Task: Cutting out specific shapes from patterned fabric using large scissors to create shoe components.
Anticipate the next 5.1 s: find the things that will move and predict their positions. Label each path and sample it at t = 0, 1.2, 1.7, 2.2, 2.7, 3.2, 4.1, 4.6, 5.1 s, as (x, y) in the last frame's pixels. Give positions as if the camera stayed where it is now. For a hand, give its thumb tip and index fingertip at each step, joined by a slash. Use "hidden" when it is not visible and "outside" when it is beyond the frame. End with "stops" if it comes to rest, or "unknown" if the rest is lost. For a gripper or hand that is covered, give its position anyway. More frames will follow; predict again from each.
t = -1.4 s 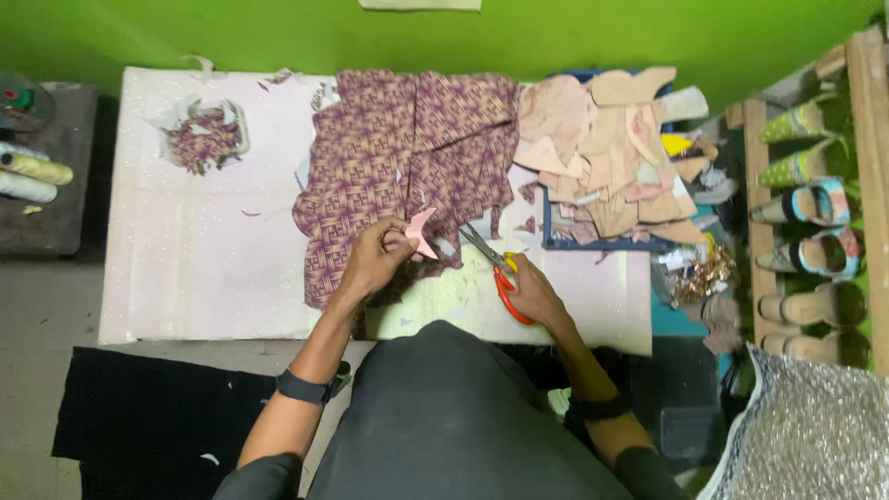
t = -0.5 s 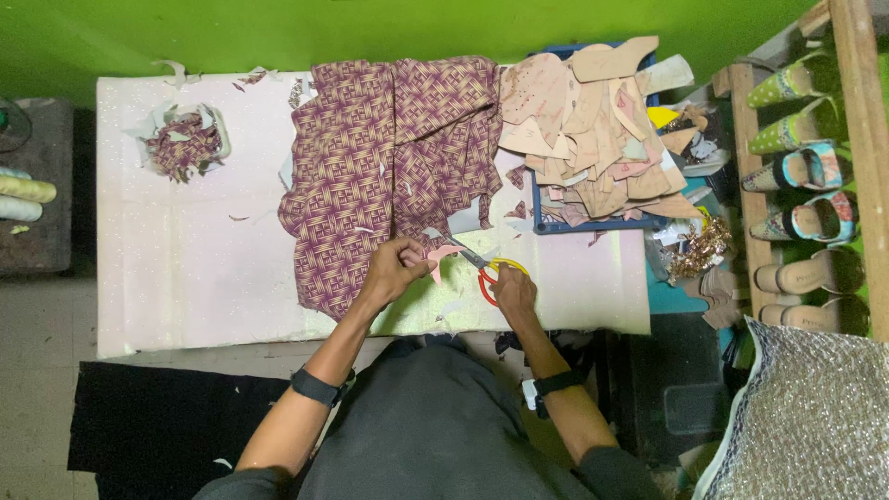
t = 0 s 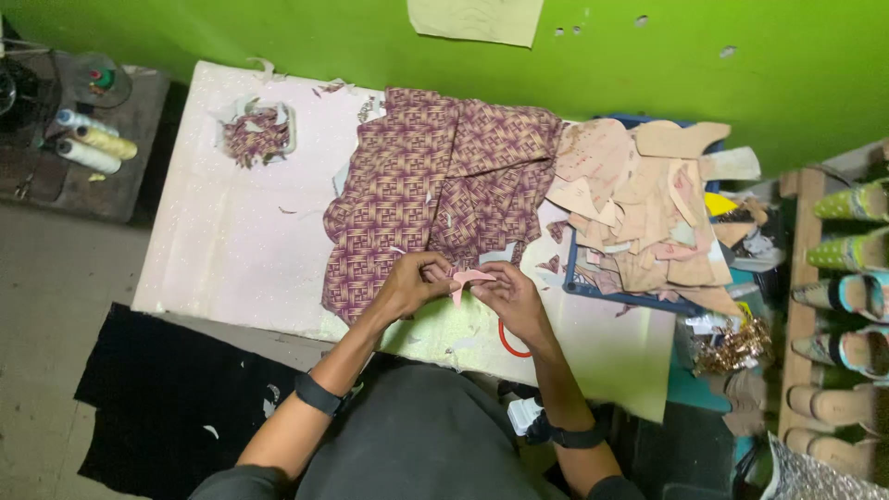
small pink pattern template: (465, 281) (281, 153) (253, 101) hidden hidden hidden (323, 201) (361, 237) (392, 246)
small patterned fabric cutout: (463, 282) (277, 153) (249, 100) (251, 107) (263, 110) hidden hidden hidden hidden
left hand: (456, 286)/(451, 277) (263, 163)/(269, 152) (239, 99)/(237, 94) (253, 140)/(250, 119) (250, 135)/(251, 118) (252, 135)/(257, 123) (307, 204)/(307, 191) (354, 253)/(359, 248) (338, 253)/(341, 238)
right hand: (476, 288)/(478, 270) (293, 154)/(293, 154) (262, 89)/(264, 95) (250, 123)/(252, 98) (272, 123)/(274, 111) (271, 121)/(291, 121) (331, 194)/(344, 191) (362, 244)/(368, 226) (386, 242)/(391, 235)

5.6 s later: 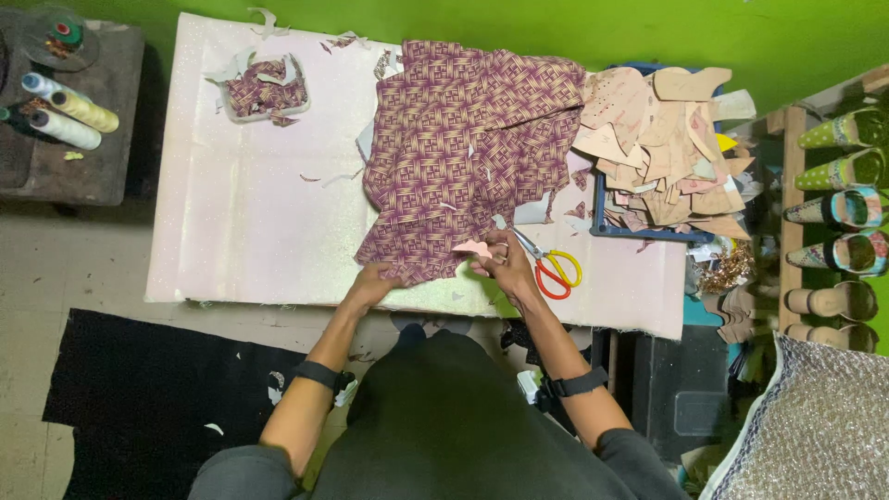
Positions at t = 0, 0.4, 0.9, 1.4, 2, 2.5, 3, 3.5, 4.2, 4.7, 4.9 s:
small pink pattern template: (474, 249) (462, 262) (469, 237) (481, 180) (487, 201) (450, 197) (448, 182) (455, 178) (449, 182) stops
large purple patterned fabric: (469, 150) (470, 137) (469, 123) (463, 128) (470, 123) (472, 117) (467, 117) stops
left hand: (405, 281)/(392, 268) (384, 205)/(405, 201) (347, 147)/(382, 128) (328, 173)/(382, 175) (428, 185)/(429, 165) (412, 182)/(438, 180) (422, 182)/(428, 170) (434, 183)/(446, 177) (430, 192)/(445, 183) (422, 193)/(441, 185) (422, 193)/(439, 184)
right hand: (481, 256)/(486, 237) (466, 256)/(460, 257) (474, 227)/(464, 230) (479, 178)/(471, 171) (504, 196)/(491, 194) (464, 201)/(464, 188) (486, 177)/(481, 206) (476, 184)/(470, 167) (469, 181)/(476, 193) (473, 189)/(475, 191) (471, 192)/(473, 192)

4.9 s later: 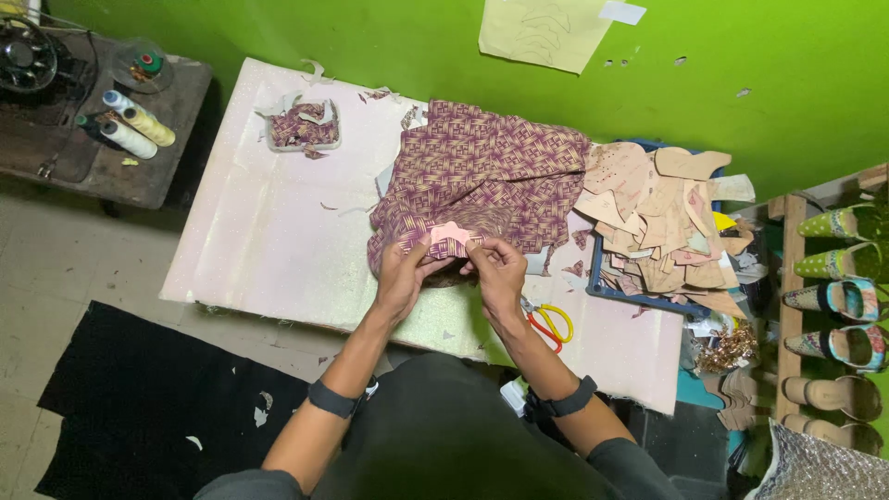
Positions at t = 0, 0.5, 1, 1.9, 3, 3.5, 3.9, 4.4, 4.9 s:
small pink pattern template: (450, 233) (448, 240) (462, 237) (443, 247) (443, 250) (437, 253) (434, 252) (419, 247) (425, 250)
left hand: (425, 237)/(442, 231) (433, 244)/(448, 244) (417, 236)/(439, 234) (427, 242)/(434, 235) (437, 245)/(434, 230) (441, 251)/(435, 232) (446, 255)/(440, 236) (432, 246)/(428, 227) (437, 250)/(436, 232)
right hand: (471, 244)/(473, 244) (459, 245)/(472, 216) (472, 239)/(482, 205) (472, 243)/(467, 234) (461, 247)/(466, 247) (459, 248)/(463, 244) (456, 248)/(463, 244) (472, 250)/(464, 257) (474, 248)/(474, 241)

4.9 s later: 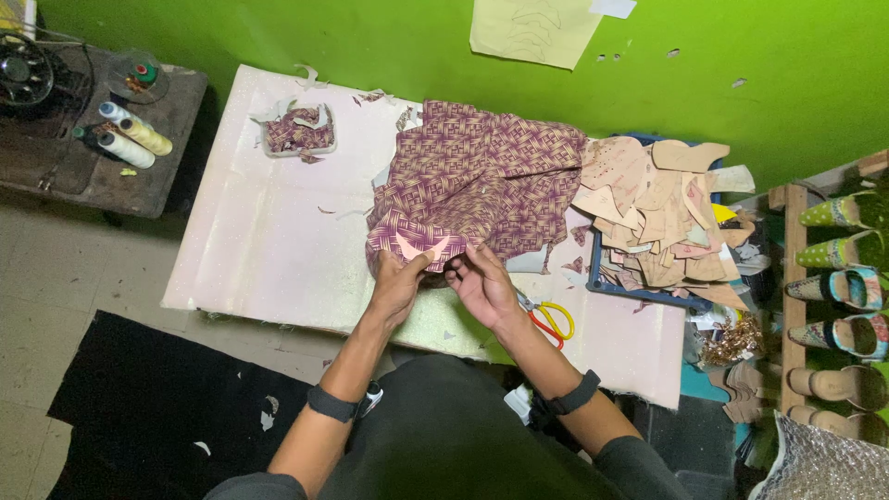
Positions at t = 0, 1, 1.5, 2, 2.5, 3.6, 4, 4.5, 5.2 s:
scissors with red and yellow handles: (538, 310) (537, 310) (542, 302) (494, 296) (494, 292) (483, 282) (485, 281) (484, 287) (486, 297)
small pink pattern template: (421, 253) (412, 252) (411, 252) (403, 237) (406, 238) (411, 248) (412, 247) (415, 245) (407, 256)
large purple patterned fabric: (475, 182) (492, 190) (485, 193) (483, 190) (487, 190) (486, 190) (488, 190) (486, 190) (481, 190)
left hand: (433, 252)/(431, 234) (429, 252)/(420, 238) (426, 250)/(413, 230) (419, 233)/(403, 218) (425, 235)/(416, 216) (427, 245)/(415, 225) (428, 244)/(411, 221) (429, 245)/(420, 224) (419, 258)/(411, 227)
right hand: (471, 248)/(470, 241) (543, 319)/(550, 312) (526, 323)/(538, 323) (514, 294)/(482, 329) (511, 286)/(458, 330) (492, 283)/(453, 318) (495, 284)/(457, 321) (488, 290)/(470, 325) (522, 305)/(491, 331)

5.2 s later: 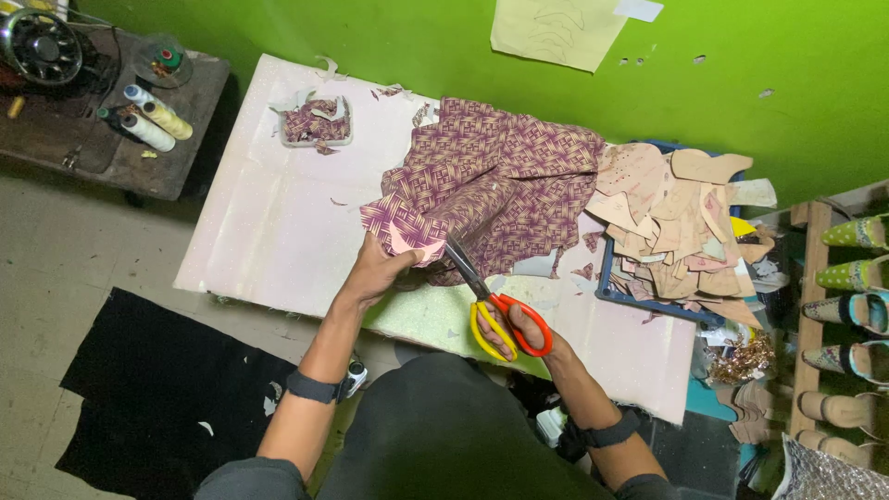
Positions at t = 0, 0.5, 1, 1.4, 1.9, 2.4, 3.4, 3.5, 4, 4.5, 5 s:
scissors with red and yellow handles: (485, 296) (490, 289) (500, 285) (508, 282) (512, 282) (511, 284) (498, 284) (497, 285) (482, 286) (472, 282) (474, 282)
small pink pattern template: (410, 250) (408, 255) (410, 253) (424, 252) (430, 251) (435, 253) (443, 254) stops
large purple patterned fabric: (489, 187) (489, 185) (495, 180) (501, 180) (505, 179) (507, 182) (498, 184) (497, 185) (491, 187) (488, 188) (483, 188)
left hand: (421, 253)/(416, 221) (420, 265)/(406, 218) (421, 268)/(430, 210) (431, 269)/(448, 212) (436, 270)/(441, 242) (442, 270)/(447, 238) (455, 267)/(454, 235) (455, 268)/(457, 238) (459, 270)/(456, 247) (461, 265)/(455, 261) (458, 274)/(447, 273)
right hand: (523, 307)/(490, 331) (524, 299)/(504, 320) (538, 314)/(521, 307) (560, 314)/(522, 304) (568, 314)/(525, 301) (559, 325)/(528, 301) (534, 322)/(513, 306) (533, 323)/(507, 308) (520, 323)/(496, 314) (508, 321)/(484, 313) (506, 316)/(479, 318)

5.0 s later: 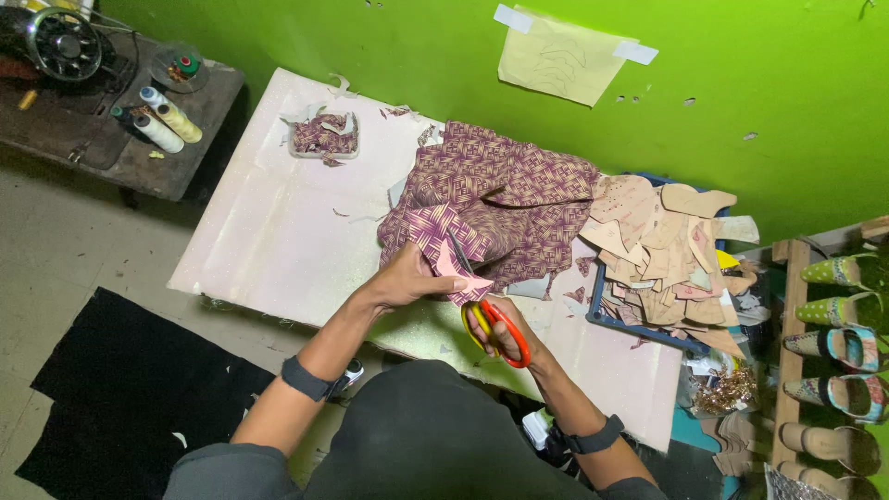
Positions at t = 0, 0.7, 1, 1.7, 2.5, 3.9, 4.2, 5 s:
scissors with red and yellow handles: (475, 294) (485, 296) (489, 298) (510, 312) (512, 313) (510, 244) (491, 233) (508, 250)
small pink pattern template: (451, 271) (452, 284) (446, 283) (427, 299) (443, 304) (370, 230) (415, 256) (414, 266)
large purple patterned fabric: (489, 206) (488, 207) (488, 206) (489, 215) (495, 216) (475, 226) stops
small patterned fabric cutout: hidden hidden hidden hidden hidden (358, 220) (406, 257) (413, 263)
left hand: (460, 287)/(449, 285) (456, 299)/(439, 292) (450, 304)/(447, 281) (412, 318)/(470, 291) (427, 318)/(449, 307) (381, 241)/(370, 165) (417, 263)/(378, 203) (391, 256)/(389, 235)
right hand: (506, 327)/(477, 330) (515, 323)/(478, 328) (525, 325)/(493, 330) (538, 349)/(529, 330) (566, 353)/(524, 330) (480, 281)/(489, 282) (440, 262)/(462, 252) (444, 268)/(471, 260)

